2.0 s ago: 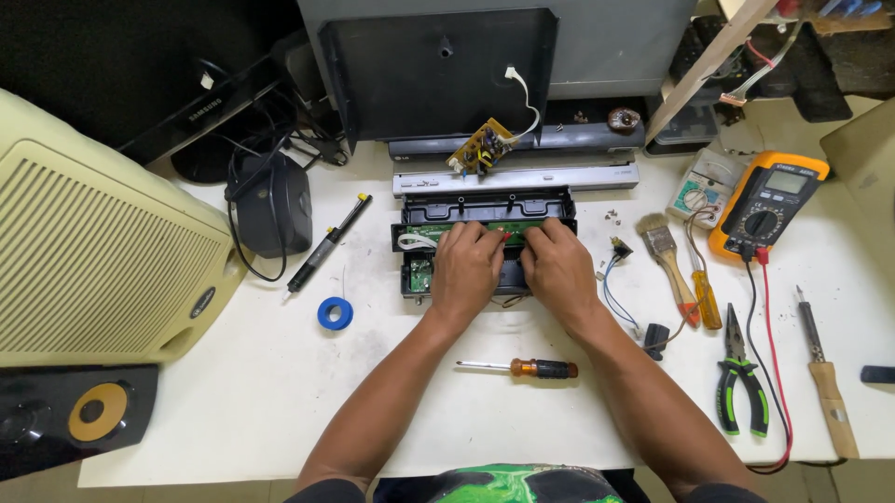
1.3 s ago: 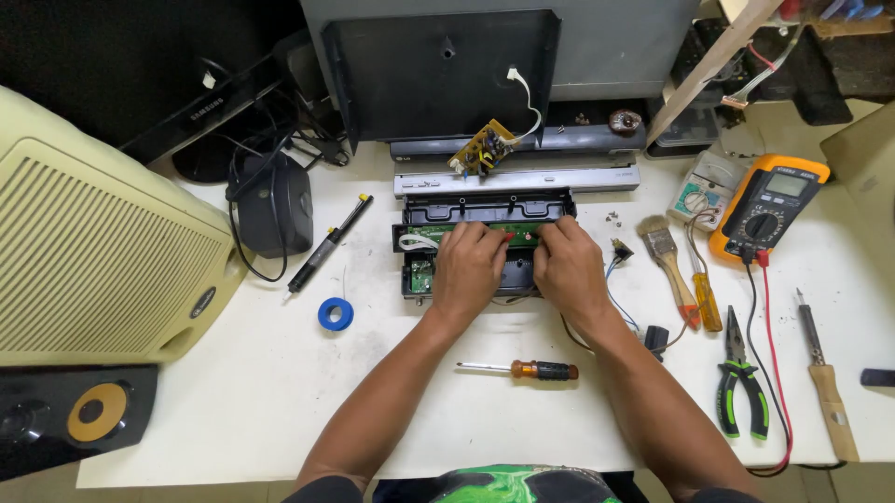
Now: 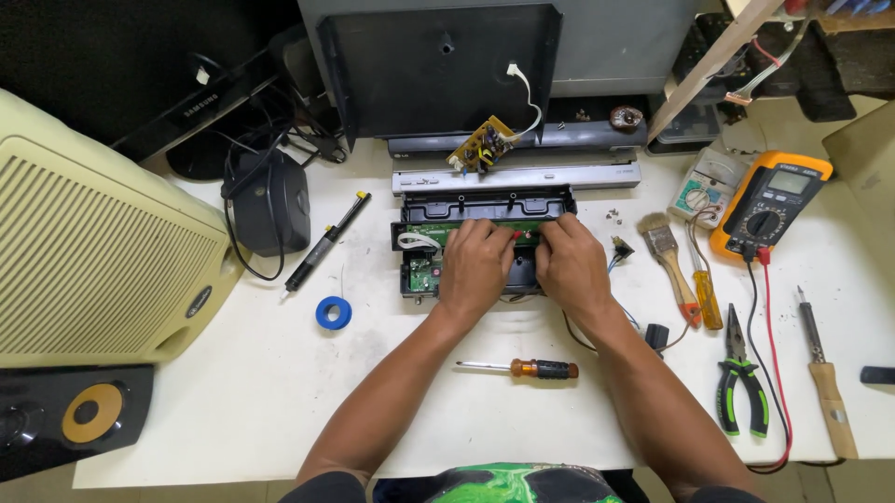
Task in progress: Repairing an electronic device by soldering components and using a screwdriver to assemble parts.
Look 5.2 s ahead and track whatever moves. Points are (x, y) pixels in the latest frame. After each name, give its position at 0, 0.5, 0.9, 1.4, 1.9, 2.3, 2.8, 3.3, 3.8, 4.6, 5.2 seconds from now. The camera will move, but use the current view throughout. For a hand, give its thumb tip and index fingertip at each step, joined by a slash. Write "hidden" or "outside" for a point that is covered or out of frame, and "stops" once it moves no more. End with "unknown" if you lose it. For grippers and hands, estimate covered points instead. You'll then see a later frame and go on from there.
red alligator clip test lead: (517, 235) (515, 235) (528, 235) (528, 235) (514, 228) (499, 235) (494, 236) (489, 237) (489, 239) (497, 238) (498, 238)
black alligator clip test lead: (536, 233) (539, 228) (554, 230) (549, 230) (543, 229) (528, 233) (518, 235) (508, 236) (506, 236) (518, 236) (515, 234)
left hand: (510, 242)/(511, 236) (509, 242)/(511, 236) (519, 242)/(521, 237) (522, 242)/(525, 237) (510, 236)/(512, 231) (494, 244)/(496, 238) (484, 242)/(486, 237) (484, 245)/(485, 240) (483, 245)/(485, 240) (493, 245)/(493, 240) (493, 245)/(494, 239)
right hand: (546, 240)/(541, 234) (554, 233)/(544, 227) (567, 235)/(560, 228) (559, 236)/(552, 232) (554, 235)/(547, 230) (540, 239)/(533, 235) (528, 242)/(520, 235) (518, 243)/(512, 235) (516, 245)/(511, 236) (525, 241)/(519, 234) (523, 243)/(519, 235)

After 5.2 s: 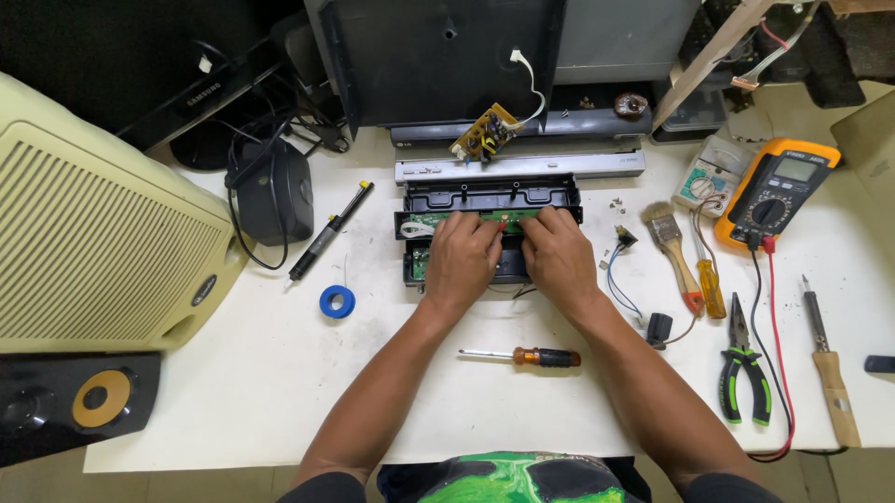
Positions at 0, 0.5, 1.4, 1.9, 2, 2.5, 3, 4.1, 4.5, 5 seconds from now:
red alligator clip test lead: (502, 226) (514, 222) (601, 361) (609, 424) stops
black alligator clip test lead: (519, 224) (539, 217) (637, 325) (633, 285) (633, 285) (633, 285) (633, 285) (633, 285) hidden hidden
wooden-handled soldering iron: (826, 365) (826, 365) (826, 365) (826, 365) (829, 368) (837, 368) (863, 450) (650, 226) (624, 241) (616, 244)
blue spool of solder wire: (336, 302) (336, 302) (336, 302) (336, 302) (336, 302) (336, 302) (339, 303) (496, 240) hidden hidden
screwdriver with orange and black handle: (520, 355) (520, 355) (518, 353) (492, 323) stops
left hand: (497, 234)/(498, 229) (509, 233)/(506, 215) (518, 358)/(526, 348) (492, 328)/(503, 311) (494, 331)/(505, 311) (500, 338)/(500, 313) (374, 313)/(334, 280) (498, 234)/(514, 214) (505, 222)/(511, 221) (509, 230)/(514, 227)
right hand: (527, 233)/(523, 225) (551, 224)/(546, 202) (624, 337)/(645, 308) (773, 374)/(797, 366) (798, 393)/(841, 392) (828, 383)/(846, 385) (871, 448)/(832, 405) (672, 231)/(678, 224) (638, 241)/(648, 230) (631, 241)/(643, 230)

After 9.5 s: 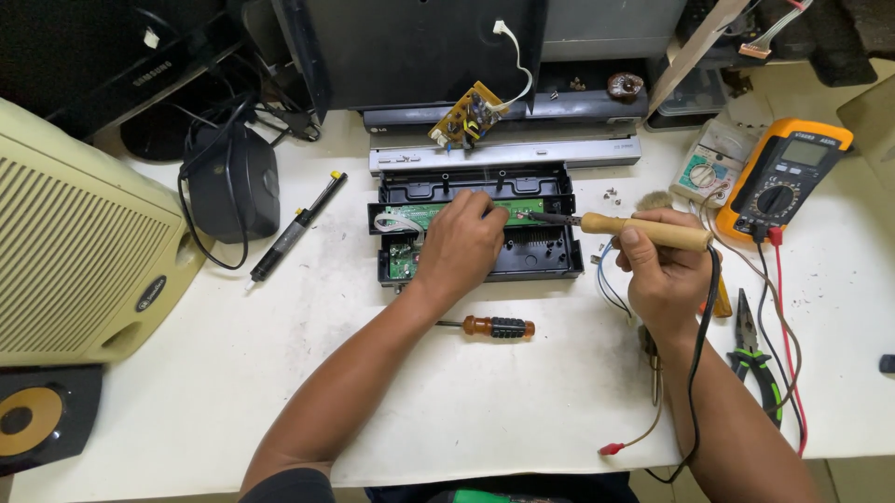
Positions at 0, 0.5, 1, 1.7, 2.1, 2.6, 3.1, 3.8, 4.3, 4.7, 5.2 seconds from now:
left hand: (495, 224)/(501, 219) (496, 222)/(502, 220) (496, 219)/(502, 219) (491, 222)/(498, 216) (494, 212)/(502, 202) stops

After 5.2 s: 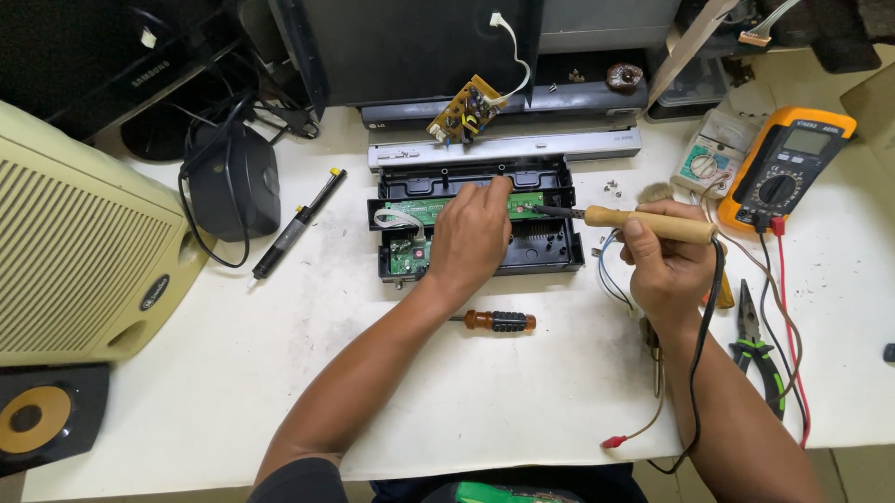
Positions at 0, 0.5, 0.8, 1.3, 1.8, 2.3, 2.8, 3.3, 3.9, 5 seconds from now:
wooden-handled soldering iron: (620, 219) (619, 218) (624, 218) (634, 217) (627, 219) (625, 218) (625, 218) (625, 218) (625, 218) (638, 218)
right hand: (635, 216)/(642, 209) (633, 217)/(641, 209) (638, 213)/(645, 206) (651, 210)/(659, 203) (642, 213)/(650, 207) (640, 214)/(648, 206) (639, 214)/(649, 207) (639, 216)/(647, 210) (640, 215)/(648, 207) (654, 211)/(662, 205)

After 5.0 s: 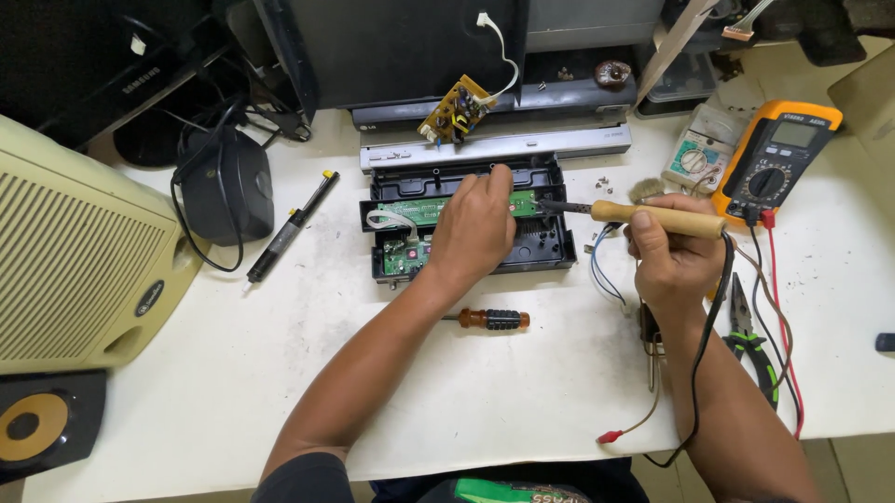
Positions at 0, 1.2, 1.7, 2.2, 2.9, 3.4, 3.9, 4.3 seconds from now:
wooden-handled soldering iron: (626, 214) (620, 214) (619, 214) (618, 214) (619, 214) (621, 214) (629, 212) (655, 196)
blue spool of solder wire: hidden hidden hidden hidden hidden hidden (487, 192) (441, 239)
left hand: (497, 210)/(503, 200) (500, 205)/(510, 199) (499, 204)/(509, 198) (500, 204)/(509, 199) (500, 204)/(511, 198) (501, 204)/(512, 197) (493, 186)/(494, 172) (429, 210)/(448, 224)
right hand: (642, 206)/(650, 200) (633, 209)/(642, 202) (632, 210)/(641, 203) (632, 211)/(641, 203) (633, 210)/(640, 203) (635, 208)/(645, 202) (647, 205)/(653, 198) (690, 244)/(698, 199)

